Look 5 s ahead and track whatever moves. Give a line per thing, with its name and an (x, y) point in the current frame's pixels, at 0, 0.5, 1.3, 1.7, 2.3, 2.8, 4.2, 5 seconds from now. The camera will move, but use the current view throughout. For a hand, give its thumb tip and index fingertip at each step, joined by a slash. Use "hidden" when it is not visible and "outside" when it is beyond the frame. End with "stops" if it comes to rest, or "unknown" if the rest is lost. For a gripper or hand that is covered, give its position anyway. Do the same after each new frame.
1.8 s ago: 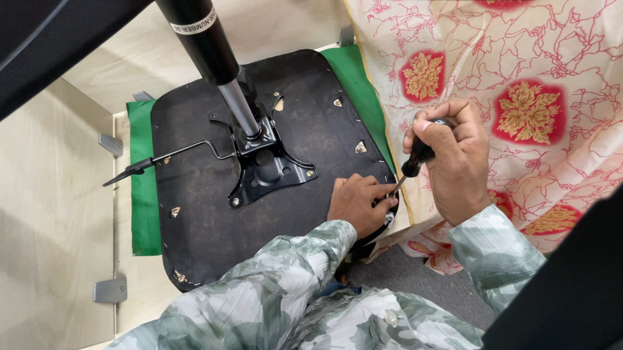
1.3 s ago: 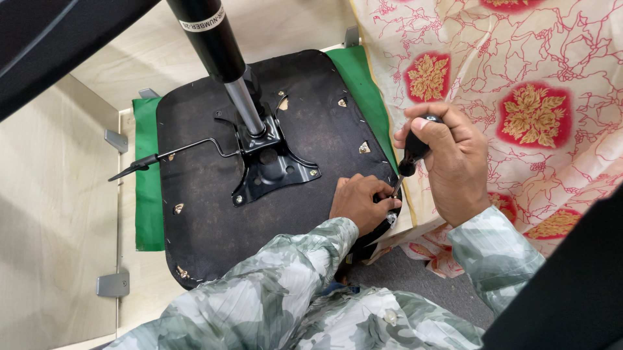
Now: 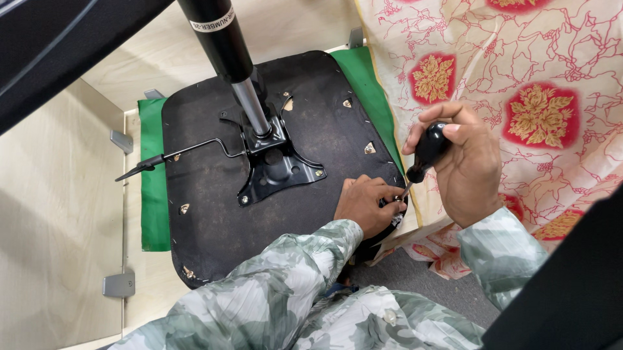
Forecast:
black-handled screwdriver: (422, 161) (423, 158) (423, 155) (426, 156) (422, 159) (425, 158) (419, 153) (414, 151)
right hand: (456, 127)/(428, 122) (453, 111)/(429, 112) (452, 109)/(432, 112) (455, 108)/(438, 113) (441, 126)/(425, 112) (453, 123)/(423, 119) (429, 122)/(414, 118) (447, 111)/(424, 117)

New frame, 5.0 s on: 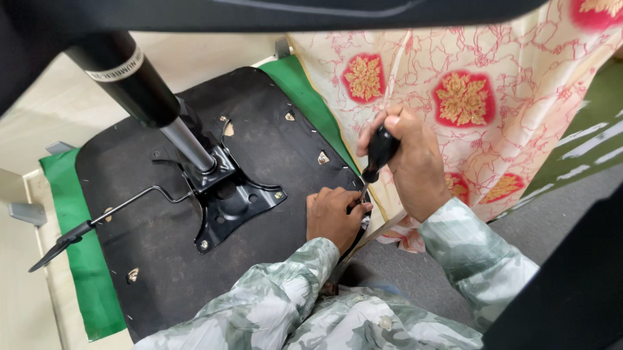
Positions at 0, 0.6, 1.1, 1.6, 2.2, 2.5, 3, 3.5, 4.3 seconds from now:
right hand: (397, 119)/(377, 127) (396, 109)/(366, 124) (391, 112)/(378, 117) (386, 121)/(376, 126) (390, 124)/(372, 127) (381, 124)/(366, 132) (384, 134)/(376, 120) (405, 137)/(385, 135) (416, 120)/(388, 123)

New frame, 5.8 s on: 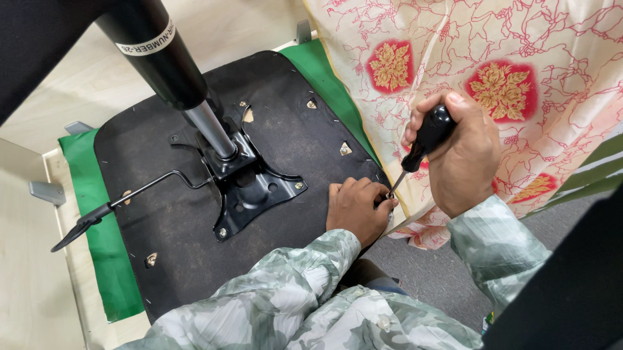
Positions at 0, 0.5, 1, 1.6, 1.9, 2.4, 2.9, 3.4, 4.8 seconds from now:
black-handled screwdriver: (419, 151) (413, 155) (421, 157) (408, 159) (413, 160) (411, 165) (417, 156) (412, 161) (411, 164)
right hand: (460, 96)/(427, 108) (438, 109)/(425, 111) (453, 102)/(432, 112) (437, 110)/(418, 112) (448, 102)/(414, 119) (441, 111)/(410, 131) (461, 93)/(430, 110) (433, 121)/(424, 115) (439, 110)/(416, 120)

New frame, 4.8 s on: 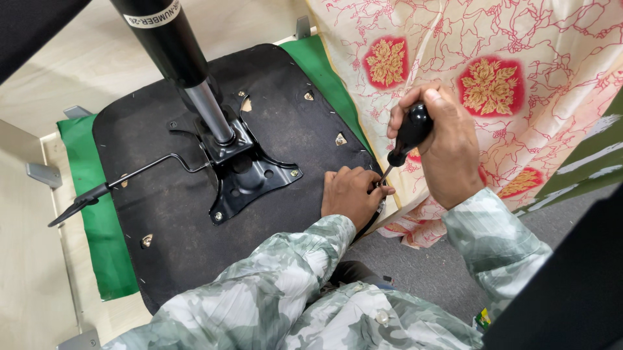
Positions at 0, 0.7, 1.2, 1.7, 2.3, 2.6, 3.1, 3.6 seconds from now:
black-handled screwdriver: (403, 147) (398, 143) (408, 144) (403, 142) (408, 142) (405, 138) (401, 142) (417, 139)
right hand: (430, 94)/(409, 104) (418, 101)/(403, 100) (432, 95)/(419, 102) (434, 90)/(408, 95) (434, 90)/(423, 98) (427, 90)/(420, 94) (431, 92)/(408, 102) (462, 78)/(432, 95)

